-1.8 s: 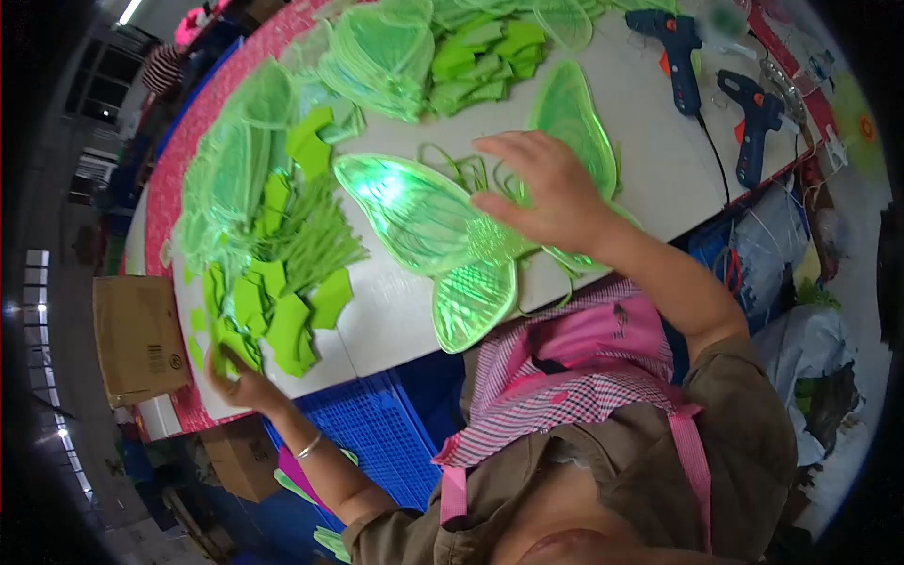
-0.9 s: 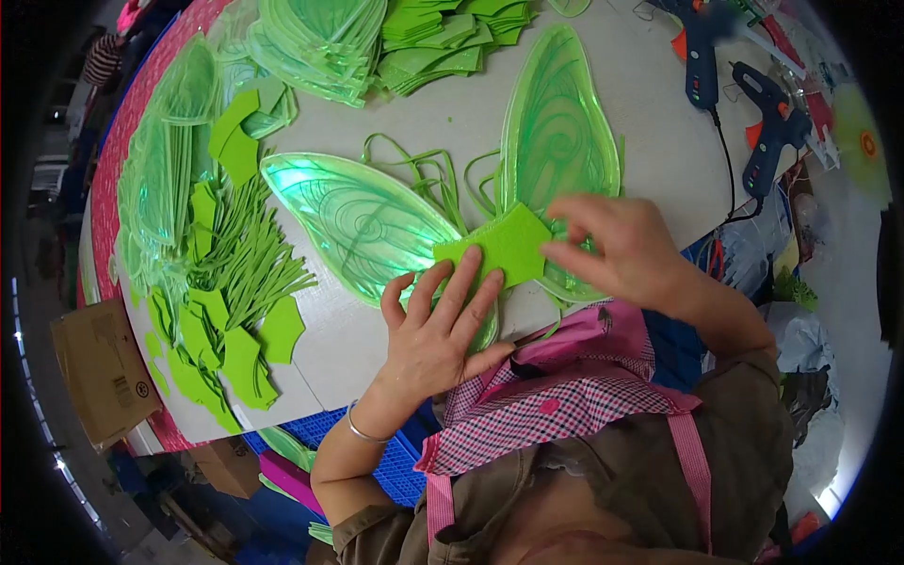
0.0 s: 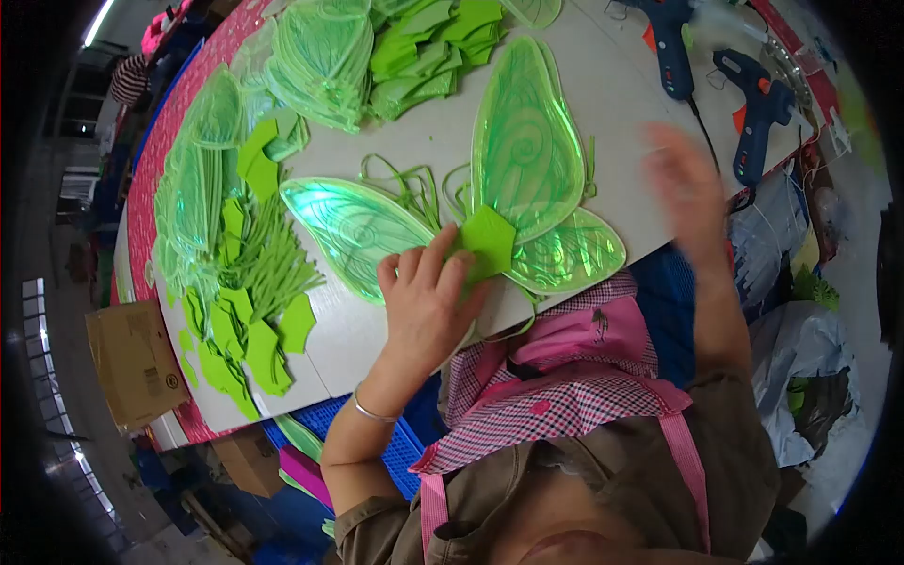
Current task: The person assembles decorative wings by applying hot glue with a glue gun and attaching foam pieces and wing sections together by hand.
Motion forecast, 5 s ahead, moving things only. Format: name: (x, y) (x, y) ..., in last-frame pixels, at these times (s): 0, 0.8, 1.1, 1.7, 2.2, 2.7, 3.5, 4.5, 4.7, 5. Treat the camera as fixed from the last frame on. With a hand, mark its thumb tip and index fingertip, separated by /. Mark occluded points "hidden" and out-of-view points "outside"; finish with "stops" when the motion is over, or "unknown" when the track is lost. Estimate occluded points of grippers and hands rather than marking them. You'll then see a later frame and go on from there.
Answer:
green foam centre piece: (483, 243) (454, 261) (456, 257) (457, 254) (457, 255) (454, 258) (428, 275) (453, 258) stops
blue glue gun with short glue stick: (759, 107) (799, 144) (652, 180) (567, 183) (578, 250) (546, 265) (375, 250) (470, 273) (426, 301) (395, 305)
left hand: (476, 288)/(468, 257) (447, 310)/(414, 257) (454, 307)/(408, 250) (453, 304)/(406, 247) (448, 305)/(401, 252) (448, 305)/(391, 252) (447, 307)/(381, 253) stops
right hand: (657, 175)/(653, 144) (792, 152)/(768, 131) (698, 223)/(649, 183) (599, 213)/(578, 205) (616, 285)/(597, 276) (600, 285)/(579, 271) (470, 267)/(483, 260) (601, 295)/(585, 263) (591, 321)/(576, 282) (569, 326)/(571, 289)

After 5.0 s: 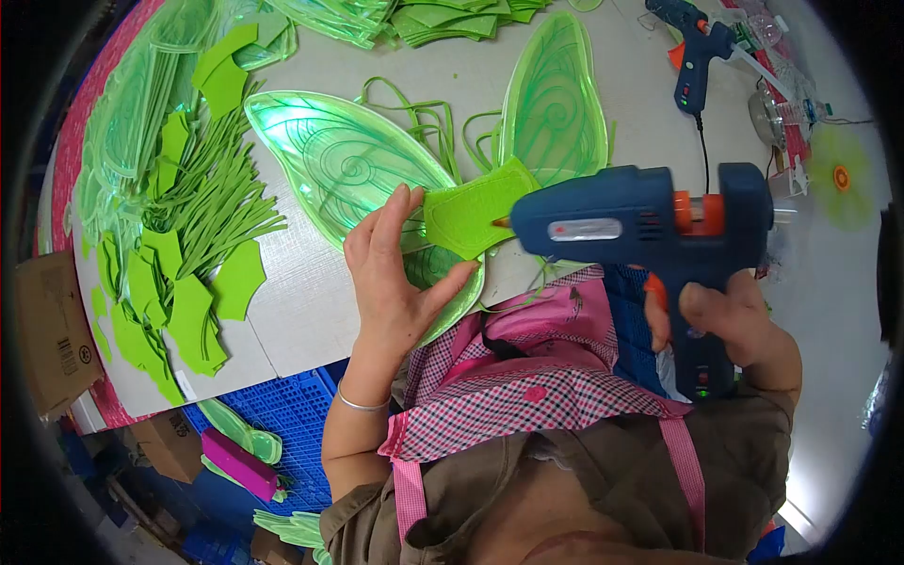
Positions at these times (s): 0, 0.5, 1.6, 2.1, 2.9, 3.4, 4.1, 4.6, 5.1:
blue glue gun with short glue stick: (664, 237) (619, 205) (755, 141) stops
green elastic strap: hidden hidden hidden (127, 232) (149, 95) outside (622, 8) (688, 137) (681, 126)
green elastic strap: hidden hidden hidden hidden hidden hidden (191, 160) hidden (292, 210)
left hand: (462, 267)/(399, 186) (464, 267)/(402, 185) (269, 257)/(225, 231) (117, 216)/(110, 210) (52, 224)/(49, 185) (140, 140)/(136, 124) (174, 136)/(173, 135) unknown
right hand: (685, 291)/(644, 258) (642, 260)/(607, 241) (742, 140)/(737, 135) (777, 195)/(774, 186) unknown

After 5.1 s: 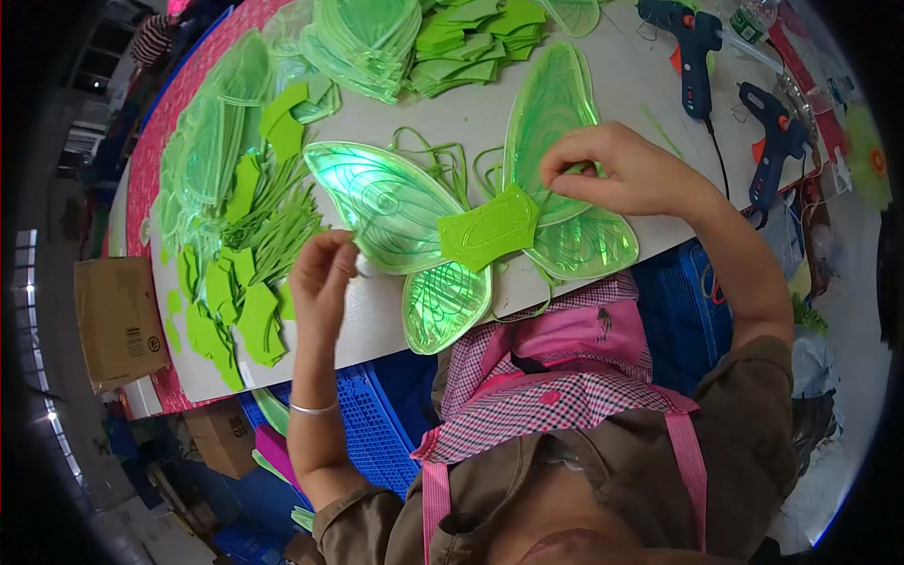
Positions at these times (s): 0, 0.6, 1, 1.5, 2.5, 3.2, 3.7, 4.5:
green elastic strap: (643, 127) (637, 128) (567, 148) (560, 144) (515, 136) (602, 160) (580, 155) (556, 154)
green elastic strap: (339, 233) (372, 251) (390, 257) (427, 223) (371, 184) (365, 178) (347, 186) (362, 208)
left hand: (344, 247)/(346, 233) (360, 234)/(365, 220) (372, 243)/(378, 232) (421, 220)/(429, 197) (269, 227)/(258, 210) (262, 219)/(263, 212) (301, 266)/(304, 251) (457, 295)/(453, 286)
right hand: (565, 187)/(557, 180) (498, 178)/(497, 175) (521, 233)/(521, 216) (519, 240)/(511, 213) (574, 194)/(561, 149) (690, 131)/(695, 138) (649, 85)/(646, 88) (544, 269)/(533, 247)

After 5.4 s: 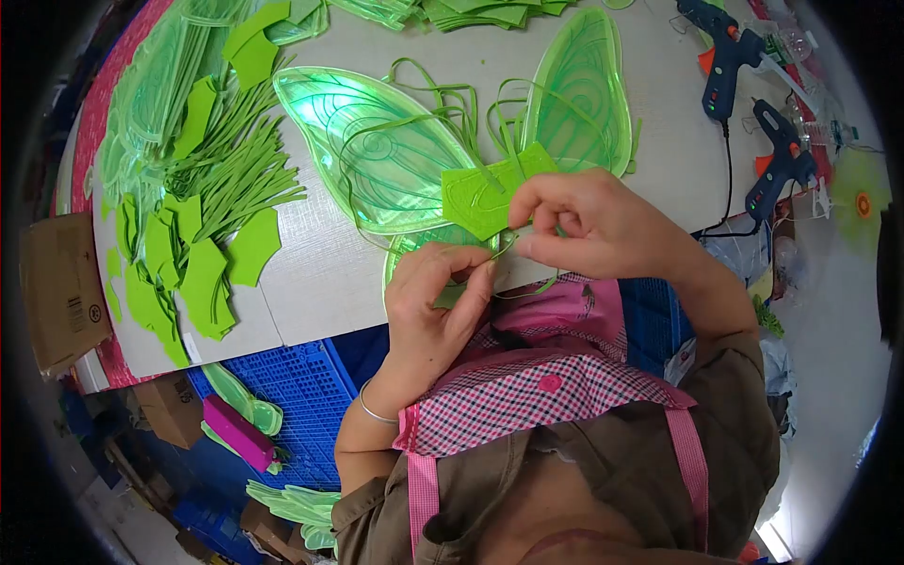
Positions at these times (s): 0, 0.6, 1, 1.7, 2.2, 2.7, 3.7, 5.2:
green elastic strap: (343, 162) (352, 159) (380, 142) stops
small green wing section: outside outside outside outside outside outside (645, 6) (726, 80)
iridescent green wing section: hidden hidden hidden hidden (115, 196) (93, 231) (134, 139) (127, 155)
left hand: (487, 271)/(482, 260) (496, 301)/(509, 271) (486, 306)/(498, 278) (210, 253)/(186, 239) (158, 179)/(155, 187) (107, 215)/(105, 208) (133, 163)/(125, 178) (164, 303)/(138, 299)
right hand: (533, 239)/(539, 229) (506, 215)/(514, 201) (617, 37)/(622, 29) outside outside outside (683, 25)/(676, 29) (751, 121)/(741, 107)

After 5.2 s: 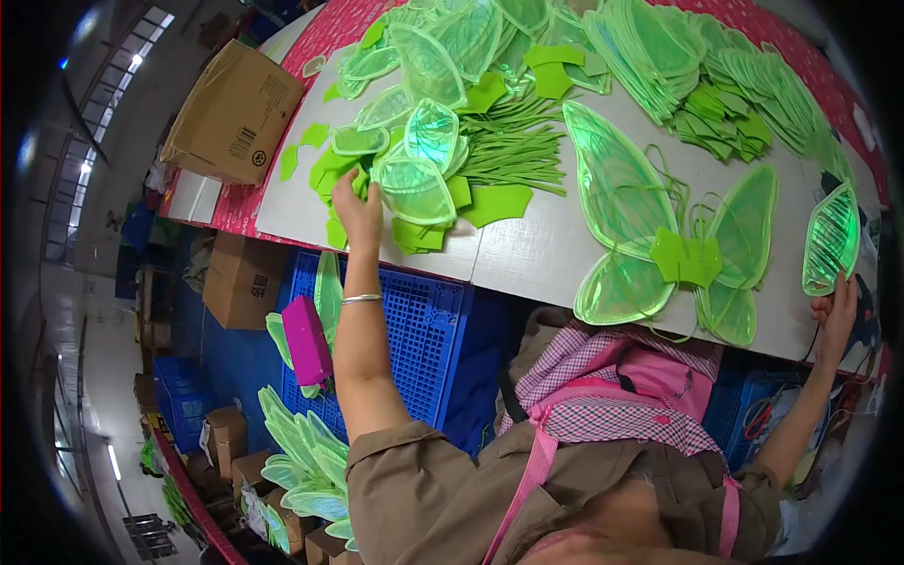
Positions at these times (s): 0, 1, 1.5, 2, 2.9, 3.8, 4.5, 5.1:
blue glue gun with long glue stick: (843, 220) (843, 220) (843, 220) (843, 220) (843, 220) (843, 220) (835, 297) (770, 273)
small green wing section: (831, 240) (803, 271) (725, 309) (725, 302) (721, 283) (722, 300) stops
small green wing section: (415, 191) (443, 138) (625, 287) (624, 286) (646, 275) (629, 282) stops
left hand: (375, 188)/(354, 167) (448, 184)/(431, 167) (604, 268)/(604, 261) (607, 263)/(606, 253) (658, 316)/(655, 238) (589, 240)/(575, 198) (539, 212)/(531, 188) (543, 209)/(537, 187)
right hand: (839, 276)/(837, 266) (817, 310)/(822, 297) (765, 303)/(758, 296) (757, 291)/(758, 281) (715, 300)/(743, 258) (847, 279)/(854, 267) (827, 307)/(816, 280) (766, 296)/(744, 289)

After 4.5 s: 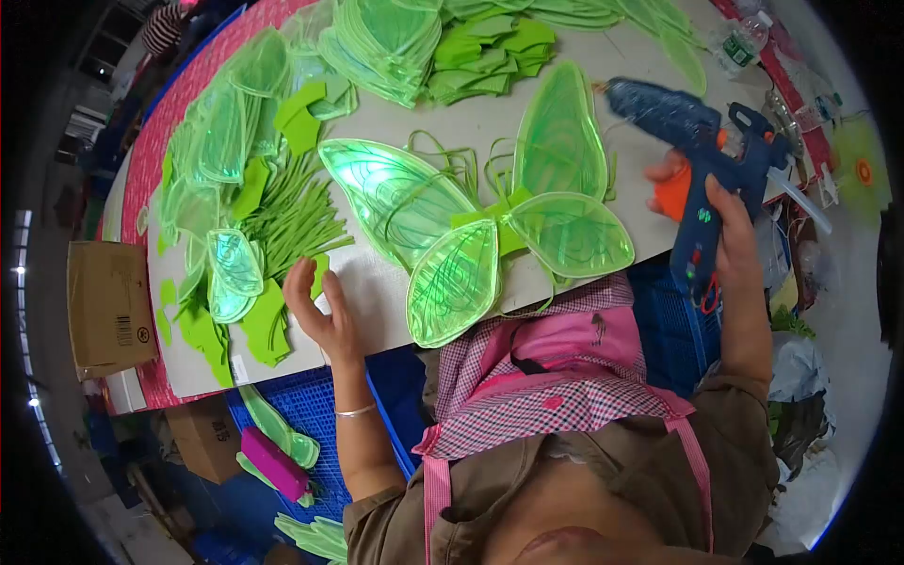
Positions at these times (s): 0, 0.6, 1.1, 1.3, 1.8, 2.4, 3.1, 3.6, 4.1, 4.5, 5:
blue glue gun with long glue stick: (710, 158) (581, 196) (635, 206) (622, 201) (621, 200) (708, 107) stops
large green wing section: hidden hidden hidden hidden hidden (183, 218) (196, 201) (196, 191) (201, 130) (308, 53) (364, 15)
large green wing section: hidden hidden hidden hidden hidden (391, 16) (391, 16) (384, 14) outside (370, 23) (463, 52)
left hand: (328, 279)/(307, 263) (333, 270)/(315, 256) (333, 271)/(311, 256) (331, 273)/(308, 256) (332, 268)/(309, 253) (296, 257)/(273, 245) (205, 209)/(186, 232) (192, 217)/(194, 227) (171, 167)/(180, 154) (335, 90)/(317, 79) (386, 124)/(390, 108)
right hand: (705, 176)/(674, 152) (595, 229)/(571, 228) (646, 244)/(622, 242) (632, 228)/(607, 228) (634, 230)/(619, 244) (693, 114)/(693, 105) (537, 34)/(541, 27) (411, 56)/(412, 56) outside (400, 109)/(397, 95) (539, 62)/(534, 64)

